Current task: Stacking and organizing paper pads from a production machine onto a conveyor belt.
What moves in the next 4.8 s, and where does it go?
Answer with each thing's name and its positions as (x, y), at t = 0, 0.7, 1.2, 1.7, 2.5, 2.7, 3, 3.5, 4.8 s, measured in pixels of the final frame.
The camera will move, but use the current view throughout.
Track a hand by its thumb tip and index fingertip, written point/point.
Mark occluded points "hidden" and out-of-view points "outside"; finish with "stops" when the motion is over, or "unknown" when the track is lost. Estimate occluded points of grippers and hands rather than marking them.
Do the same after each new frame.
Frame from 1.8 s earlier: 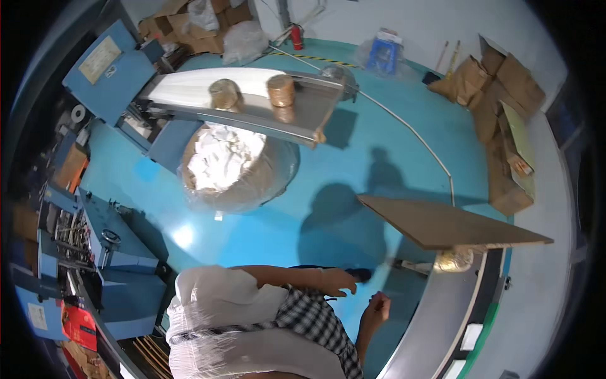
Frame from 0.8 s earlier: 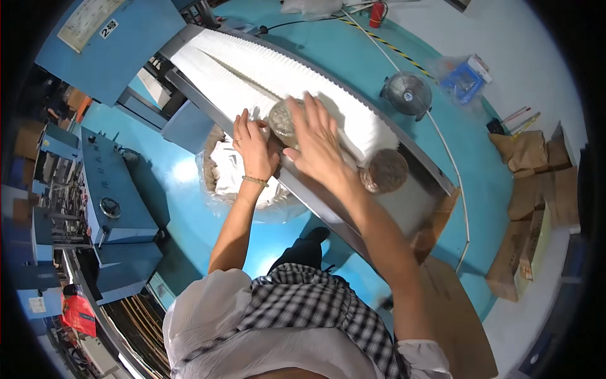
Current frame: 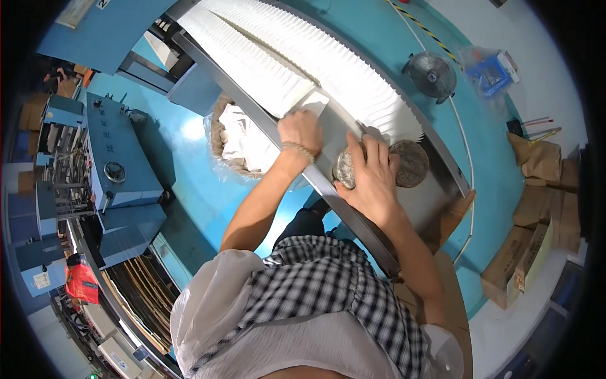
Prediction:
silvery tape-wrapped cylindrical weight: (352, 168) (298, 112) (308, 113) stops
brown tape-wrapped cylindrical weight: (408, 163) (408, 163) (413, 174) (391, 223) stops
long stack of white paper pads: (350, 76) (350, 76) (357, 87) (345, 77) (351, 90) (371, 112) (376, 131) (402, 127) outside
left hand: (317, 127)/(306, 124) (279, 108)/(280, 103) (384, 169)/(411, 147) (397, 146)/(405, 120) (285, 26)/(276, 23) (321, 47)/(301, 42) (342, 80)/(326, 47) (343, 84)/(344, 37) outside
right hand: (344, 184)/(353, 135) (295, 136)/(304, 85) (388, 188)/(433, 155) (421, 138)/(405, 146) (423, 142)/(417, 151) (440, 170)/(434, 187) (422, 187)/(447, 183) (431, 198)/(468, 196) outside

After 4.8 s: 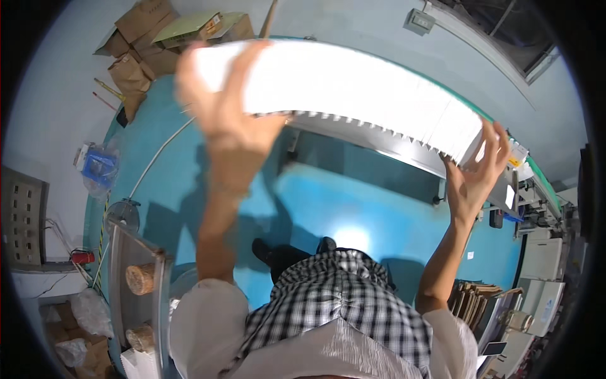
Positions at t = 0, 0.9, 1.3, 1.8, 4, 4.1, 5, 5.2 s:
long stack of white paper pads: (350, 87) (372, 122) (367, 121) (407, 117) (395, 111) stops
white paper pad: hidden hidden hidden hidden (453, 109) (454, 109) (478, 95) (478, 95)
left hand: (288, 106)/(267, 52) (324, 107)/(306, 105) (307, 106)/(289, 108) (418, 106)/(411, 88) (437, 134)/(438, 120) (437, 134)/(439, 120) (434, 128)/(433, 116) (432, 129)/(434, 114)
right hand: (439, 148)/(478, 117) (431, 145)/(436, 141) (407, 134)/(423, 131) (456, 135)/(446, 143) (438, 129)/(435, 135) (439, 131)/(435, 137) (448, 115)/(442, 121) (433, 125)/(430, 131)

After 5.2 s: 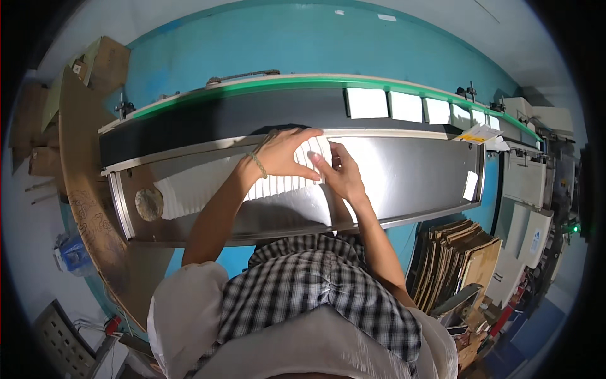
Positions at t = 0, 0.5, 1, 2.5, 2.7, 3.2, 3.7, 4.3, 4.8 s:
long stack of white paper pads: (242, 177) (240, 178) (240, 178) (229, 179) (231, 179) (224, 181) (223, 181) (220, 181) (216, 181)
white paper pad: (324, 153) (351, 103) (351, 103) hidden hidden hidden hidden hidden hidden
white paper pad: hidden (317, 156) (336, 97) (420, 110) (420, 110) hidden hidden hidden hidden
white paper pad: hidden hidden hidden (270, 157) (278, 167) (375, 110) stops
white paper pad: hidden hidden hidden hidden hidden (245, 166) (314, 111) stops
left hand: (315, 176)/(320, 136) (313, 174)/(313, 139) (307, 175)/(306, 140) (295, 178)/(293, 141) (289, 180)/(289, 140) (286, 179)/(286, 138) (284, 179)/(280, 140) (278, 176)/(271, 140) (270, 173)/(261, 141)
right hand: (322, 153)/(324, 151) (320, 144)/(322, 143) (336, 114)/(329, 122) (293, 143)/(301, 142) (304, 155)/(303, 158) (288, 157)/(292, 157) (286, 144)/(293, 145) (282, 136)/(288, 141) (295, 133)/(296, 138)

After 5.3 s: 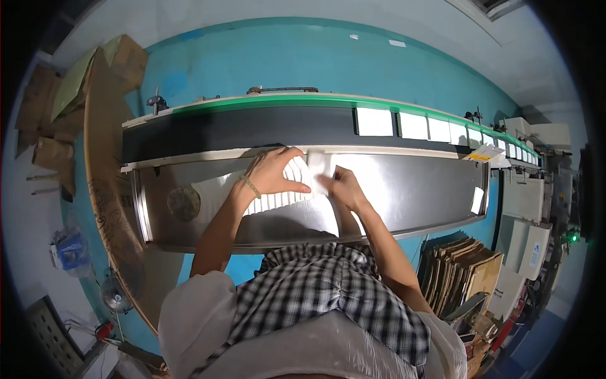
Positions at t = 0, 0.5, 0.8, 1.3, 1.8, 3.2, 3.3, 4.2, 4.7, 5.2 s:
long stack of white paper pads: (256, 189) (251, 190) (252, 189) (248, 190) (247, 188) (237, 187) (235, 187) (219, 186) (218, 183) (211, 183)
white paper pad: (320, 171) (354, 120) (354, 120) (354, 120) (354, 120) hidden hidden hidden hidden hidden
white paper pad: hidden (310, 177) (329, 119) (329, 119) (329, 119) hidden hidden hidden hidden hidden
white paper pad: hidden hidden hidden (305, 167) (331, 119) hidden hidden hidden hidden hidden
white paper pad: hidden hidden hidden hidden hidden hidden hidden (240, 174) (260, 120) (260, 120)
white paper pad: hidden hidden hidden hidden hidden hidden hidden hidden (220, 170) (229, 156)
left hand: (305, 190)/(300, 156) (296, 194)/(294, 156) (294, 190)/(288, 156) (289, 190)/(286, 156) (283, 195)/(283, 157) (275, 186)/(268, 153) (274, 189)/(269, 151) (251, 189)/(247, 157) (244, 190)/(241, 154) (237, 184)/(232, 157)
right hand: (320, 168)/(320, 168) (311, 175)/(311, 174) (319, 140)/(317, 148) (306, 164)/(308, 162) (297, 172)/(298, 173) (289, 147)/(291, 154) (275, 159)/(282, 162) (267, 171)/(270, 170) (247, 169)/(255, 172) (261, 157)/(263, 161)

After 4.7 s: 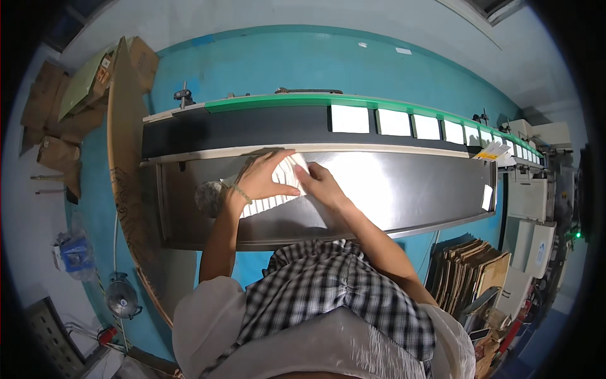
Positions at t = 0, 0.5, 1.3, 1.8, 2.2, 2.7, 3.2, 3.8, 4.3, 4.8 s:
long stack of white paper pads: (266, 186) (254, 185) (242, 181) (236, 181) (232, 175) (233, 180) (231, 171) (234, 163) (240, 161) (226, 163)
yellowish tape-wrapped cylindrical weight: (211, 198) (211, 198) (211, 198) (211, 198) (203, 191) (209, 192) (200, 189) stops
white paper pad: (301, 169) (296, 154) (331, 114) (331, 114) (331, 114) (331, 114) hidden hidden hidden hidden
white paper pad: hidden hidden hidden (245, 138) (247, 115) (247, 115) (247, 115) (247, 115) hidden hidden
white paper pad: hidden hidden hidden hidden hidden (249, 168) (251, 158) (285, 113) stops
white paper pad: hidden hidden hidden hidden hidden hidden hidden (258, 163) (283, 116) (283, 116)
left hand: (297, 194)/(292, 154) (286, 187)/(277, 157) (266, 185)/(259, 156) (256, 187)/(252, 157) (228, 178)/(214, 165) (217, 199)/(202, 201) (251, 176)/(224, 157) (250, 171)/(222, 148) (248, 166)/(224, 149) (241, 174)/(215, 150)
right hand: (298, 170)/(301, 174) (307, 158)/(307, 162) (286, 141)/(286, 150) (282, 149)/(280, 153) (244, 165)/(250, 165) (255, 174)/(262, 169) (265, 166)/(269, 166) (256, 158)/(257, 163) (252, 156)/(257, 158) (246, 169)/(249, 171)

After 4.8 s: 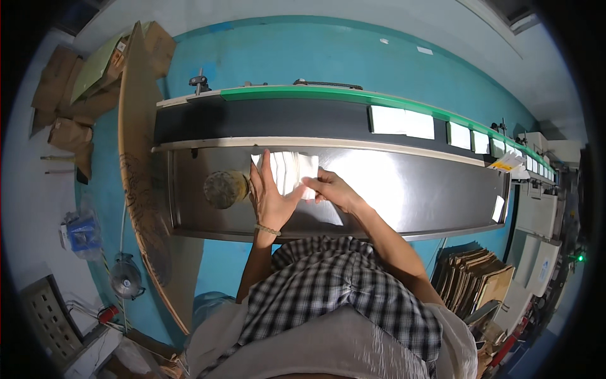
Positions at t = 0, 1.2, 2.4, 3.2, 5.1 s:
long stack of white paper pads: (280, 171) (286, 165) (256, 165) hidden hidden
white paper pad: hidden hidden (250, 161) (238, 120) hidden
left hand: (299, 187)/(264, 152) (291, 174)/(270, 155) (251, 170)/(245, 156) (240, 134)/(235, 119) (108, 316)/(103, 319)
right hand: (304, 179)/(303, 180) (295, 160)/(296, 163) (258, 152)/(268, 153) (252, 185)/(250, 186) (116, 332)/(115, 332)

